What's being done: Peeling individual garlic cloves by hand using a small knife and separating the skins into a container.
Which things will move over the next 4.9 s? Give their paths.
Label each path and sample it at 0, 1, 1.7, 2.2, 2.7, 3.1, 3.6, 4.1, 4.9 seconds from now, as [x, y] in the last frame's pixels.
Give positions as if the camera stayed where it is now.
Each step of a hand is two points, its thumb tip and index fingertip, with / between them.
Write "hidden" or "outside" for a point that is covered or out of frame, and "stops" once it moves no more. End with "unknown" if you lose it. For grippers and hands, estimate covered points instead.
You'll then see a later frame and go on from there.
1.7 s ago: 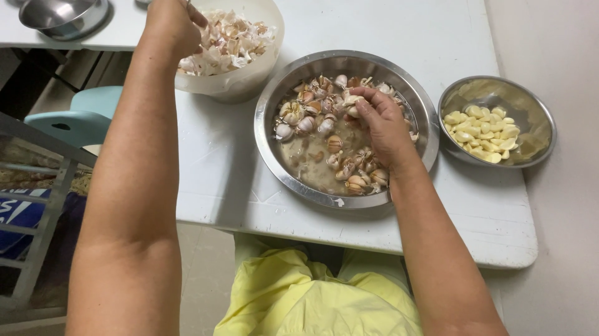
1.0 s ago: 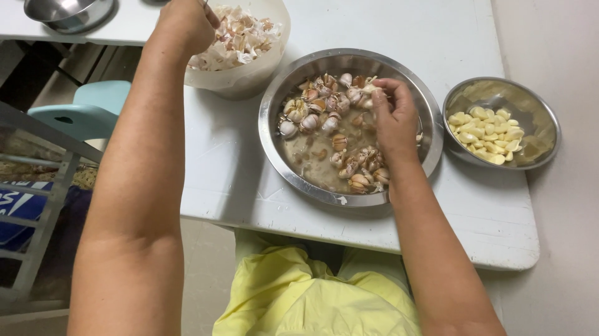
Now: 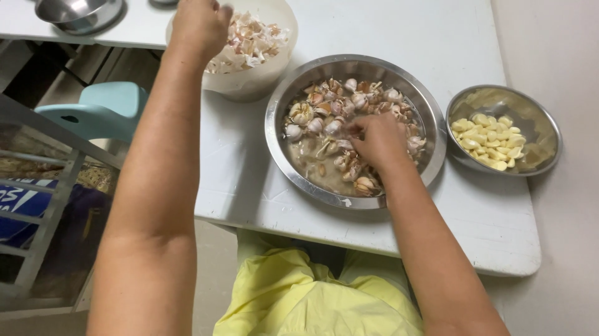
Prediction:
small knife with dark handle: [262, 34] [369, 87] [363, 82] [370, 98] [373, 98] [375, 96] [376, 93] [370, 88] [365, 88]
left hand: [226, 7]/[219, 25] [367, 93]/[377, 82] [363, 91]/[364, 98] [382, 108]/[364, 110] [379, 107]/[365, 111] [387, 103]/[369, 111] [382, 99]/[377, 116] [375, 93]/[374, 111] [371, 88]/[366, 108]
right hand: [349, 139]/[343, 130] [383, 91]/[385, 77] [389, 89]/[386, 77] [389, 88]/[375, 82] [393, 87]/[374, 85] [398, 87]/[381, 83] [392, 90]/[387, 75] [377, 89]/[379, 72] [369, 97]/[379, 77]

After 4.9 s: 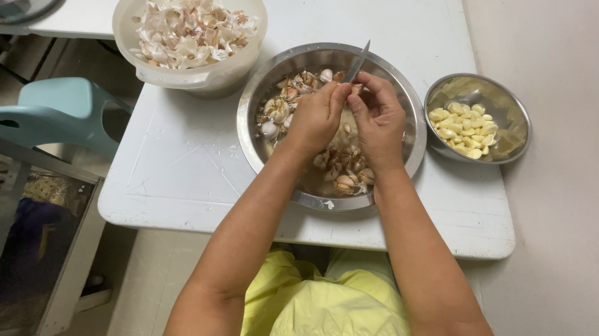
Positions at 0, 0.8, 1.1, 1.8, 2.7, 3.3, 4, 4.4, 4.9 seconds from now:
small knife with dark handle: [344, 84] [346, 83] [336, 88] [329, 94] [332, 96] [329, 92] [318, 89] stops
garlic clove: [355, 89] [367, 83] [364, 85] [356, 88] [356, 91] [355, 92] [349, 94] [349, 96] [346, 98]
left hand: [351, 84]/[346, 105] [351, 91]/[338, 100] [347, 87]/[353, 84] [351, 90]/[353, 86] [341, 82]/[352, 94] [362, 100]/[355, 80] [342, 93]/[345, 84] stops
right hand: [350, 93]/[359, 71] [364, 92]/[378, 71] [365, 93]/[374, 76] [349, 91]/[359, 74] [349, 94]/[359, 80] [363, 90]/[364, 79] [346, 98]/[353, 90] [347, 97]/[352, 88] [340, 101]/[349, 88]

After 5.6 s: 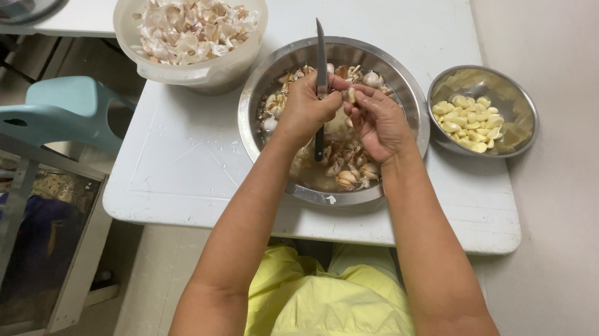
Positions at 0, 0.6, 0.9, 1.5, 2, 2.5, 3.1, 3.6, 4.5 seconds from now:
small knife with dark handle: [321, 89] [329, 90] [333, 97] [326, 92] [326, 93] [325, 91] [331, 93] [308, 86] [333, 92]
garlic clove: [351, 95] [350, 93] [353, 97] [352, 93] [344, 89] [347, 90] [358, 85] hidden hidden
left hand: [339, 96]/[347, 84] [344, 97]/[349, 90] [346, 101]/[347, 98] [342, 91]/[348, 89] [345, 97]/[345, 99] [343, 92]/[343, 94] [346, 101]/[350, 100] [329, 83]/[327, 89] [337, 85]/[351, 92]
right hand: [357, 94]/[353, 87] [347, 88]/[353, 78] [353, 92]/[357, 82] [359, 86]/[357, 84] [344, 90]/[349, 80] [355, 90]/[350, 80] [357, 89]/[360, 74] [445, 87]/[441, 72] [363, 84]/[370, 68]

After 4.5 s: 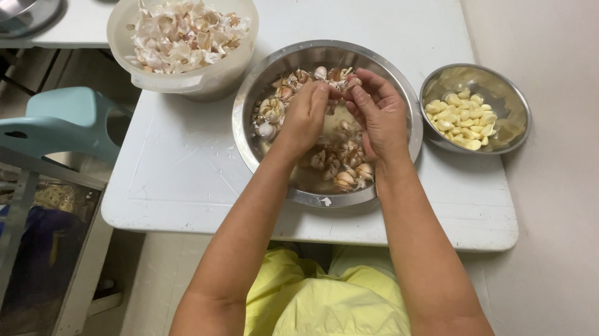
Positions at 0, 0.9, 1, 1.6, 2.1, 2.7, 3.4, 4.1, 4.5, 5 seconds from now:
small knife with dark handle: [325, 95] [337, 99] [337, 100] [319, 102] [337, 102] [328, 115] [327, 113] [326, 117] [328, 114] [338, 101]
left hand: [327, 88]/[342, 95] [345, 89]/[359, 72] [343, 90]/[354, 74] [327, 80]/[332, 63] [351, 92]/[361, 67] [342, 90]/[350, 73] [348, 94]/[353, 70] [340, 93]/[349, 76] [338, 91]/[344, 77] [345, 99]/[353, 73]
right hand: [354, 87]/[360, 70] [357, 84]/[362, 72] [357, 84]/[362, 72] [362, 88]/[366, 74] [358, 88]/[367, 73] [362, 86]/[365, 73] [361, 84]/[364, 73] [366, 82]/[367, 72] [362, 84]/[361, 73] [355, 85]/[358, 76]

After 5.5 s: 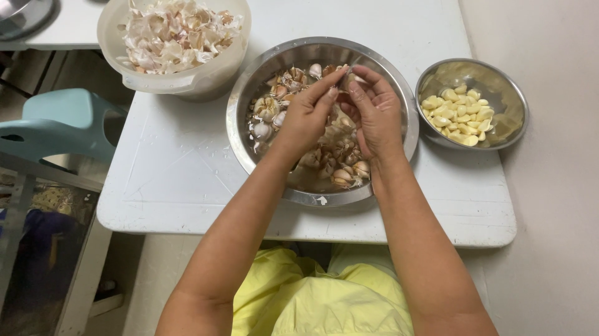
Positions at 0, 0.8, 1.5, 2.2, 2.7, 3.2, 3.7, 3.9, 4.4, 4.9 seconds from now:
small knife with dark handle: [328, 101] [333, 101] [324, 110] [334, 105] [325, 114] [324, 117] [322, 112] [322, 112] [334, 107] [339, 107]
garlic clove: [349, 79] [353, 80] [351, 80] [359, 80] [358, 79] [358, 80] [357, 77] [360, 77] [361, 76] [362, 81]
left hand: [333, 92]/[346, 70] [343, 100]/[355, 71] [338, 101]/[344, 67] [340, 96]/[353, 73] [333, 95]/[344, 73] [335, 92]/[343, 70] [331, 89]/[338, 64] [333, 92]/[340, 66] [344, 102]/[351, 65] [350, 105]/[362, 70]
right hand: [350, 82]/[355, 69] [352, 82]/[359, 72] [360, 81]/[361, 74] [363, 81]/[366, 80] [357, 82]/[361, 71] [356, 85]/[362, 66] [359, 84]/[362, 65] [362, 82]/[367, 66] [364, 83]/[364, 68] [364, 82]/[361, 74]

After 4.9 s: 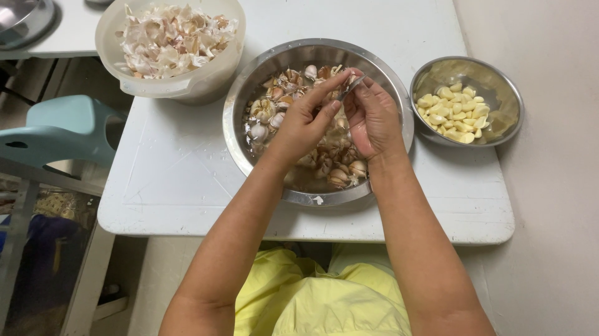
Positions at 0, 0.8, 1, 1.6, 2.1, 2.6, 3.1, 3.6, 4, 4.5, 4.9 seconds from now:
small knife with dark handle: [330, 106] [315, 110] [308, 106] [326, 102] [321, 109] [325, 103] [320, 113] [325, 104] [308, 112] [296, 109] [181, 54]
scrap of papery garlic skin: hidden hidden hidden hidden hidden hidden hidden hidden [327, 57] [299, 48] hidden
left hand: [341, 104]/[352, 69] [323, 89]/[331, 65] [318, 86]/[323, 61] [336, 99]/[346, 68] [336, 102]/[344, 64] [330, 98]/[342, 66] [335, 100]/[344, 65] [336, 103]/[346, 72] [317, 86]/[319, 56] [295, 74]/[289, 49] [189, 23]/[182, 17]
right hand: [356, 81]/[354, 74] [358, 81]/[355, 65] [353, 86]/[351, 71] [355, 85]/[352, 73] [357, 79]/[352, 69] [359, 82]/[358, 75] [350, 87]/[353, 68] [348, 87]/[354, 67] [355, 83]/[360, 60] [399, 76]/[406, 58] [350, 135]/[324, 123]

